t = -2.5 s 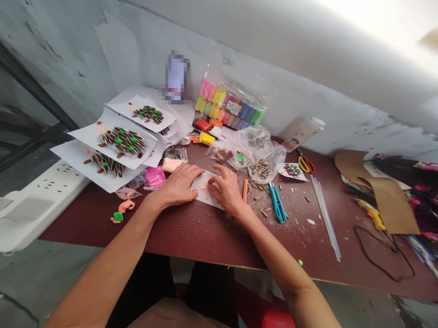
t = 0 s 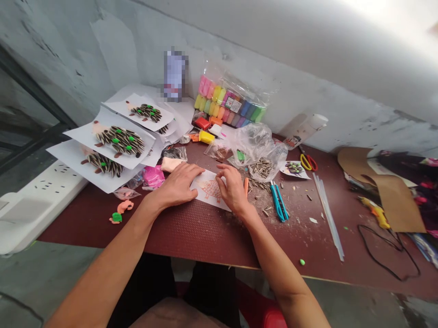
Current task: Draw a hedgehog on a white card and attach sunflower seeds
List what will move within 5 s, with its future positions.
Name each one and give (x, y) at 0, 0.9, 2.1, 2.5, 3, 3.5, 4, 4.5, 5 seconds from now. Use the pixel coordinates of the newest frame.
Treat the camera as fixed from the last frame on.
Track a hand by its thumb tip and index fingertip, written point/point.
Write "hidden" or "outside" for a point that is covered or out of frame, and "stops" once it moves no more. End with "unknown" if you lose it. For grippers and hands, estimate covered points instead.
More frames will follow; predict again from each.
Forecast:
left hand: (193, 188)/(205, 174) (193, 188)/(205, 175) (198, 180)/(207, 178) (191, 180)/(206, 171) stops
right hand: (218, 178)/(214, 179) (206, 182)/(213, 186) (182, 173)/(180, 176) (214, 182)/(211, 183) (211, 186)/(201, 183) (202, 201)/(196, 205) (209, 190)/(204, 189) (205, 189)/(203, 184) (205, 188)/(205, 186)

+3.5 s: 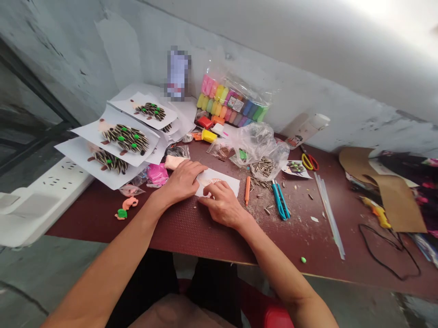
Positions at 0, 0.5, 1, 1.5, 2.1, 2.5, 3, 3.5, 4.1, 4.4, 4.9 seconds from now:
left hand: (194, 179)/(207, 171) (194, 178)/(207, 171) (194, 179)/(208, 172) (195, 181)/(208, 172) (198, 185)/(208, 175) (198, 186)/(207, 178) stops
right hand: (205, 199)/(199, 203) (212, 188)/(207, 187) (207, 187)/(205, 182) (208, 186)/(208, 184) stops

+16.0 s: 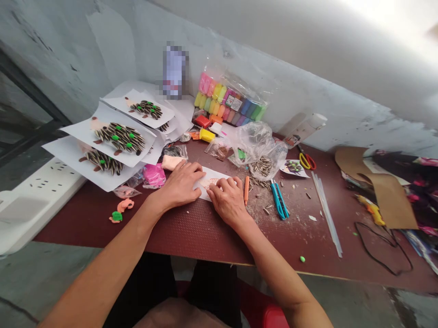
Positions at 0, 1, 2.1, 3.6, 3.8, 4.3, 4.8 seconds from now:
left hand: (198, 186)/(206, 179) (198, 186)/(207, 179) (198, 186)/(205, 179) (198, 169)/(209, 168) (207, 168)/(210, 168) (204, 170)/(206, 170) (203, 169)/(210, 169)
right hand: (208, 189)/(211, 190) (207, 191)/(209, 190) (206, 192)/(207, 192) (225, 181)/(217, 180) (227, 184)/(219, 183) (226, 181)/(220, 180) (220, 185)/(216, 186)

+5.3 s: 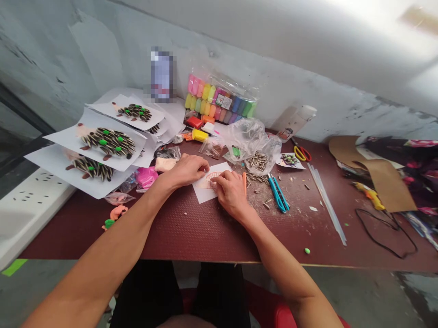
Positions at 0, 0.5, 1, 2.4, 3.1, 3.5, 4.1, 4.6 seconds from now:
right hand: (215, 181)/(209, 181) (213, 181)/(208, 183) (215, 182)/(209, 183) (218, 185)/(217, 191) (211, 201)/(216, 206) (213, 196)/(211, 198) (206, 196)/(207, 201) (211, 181)/(206, 181)

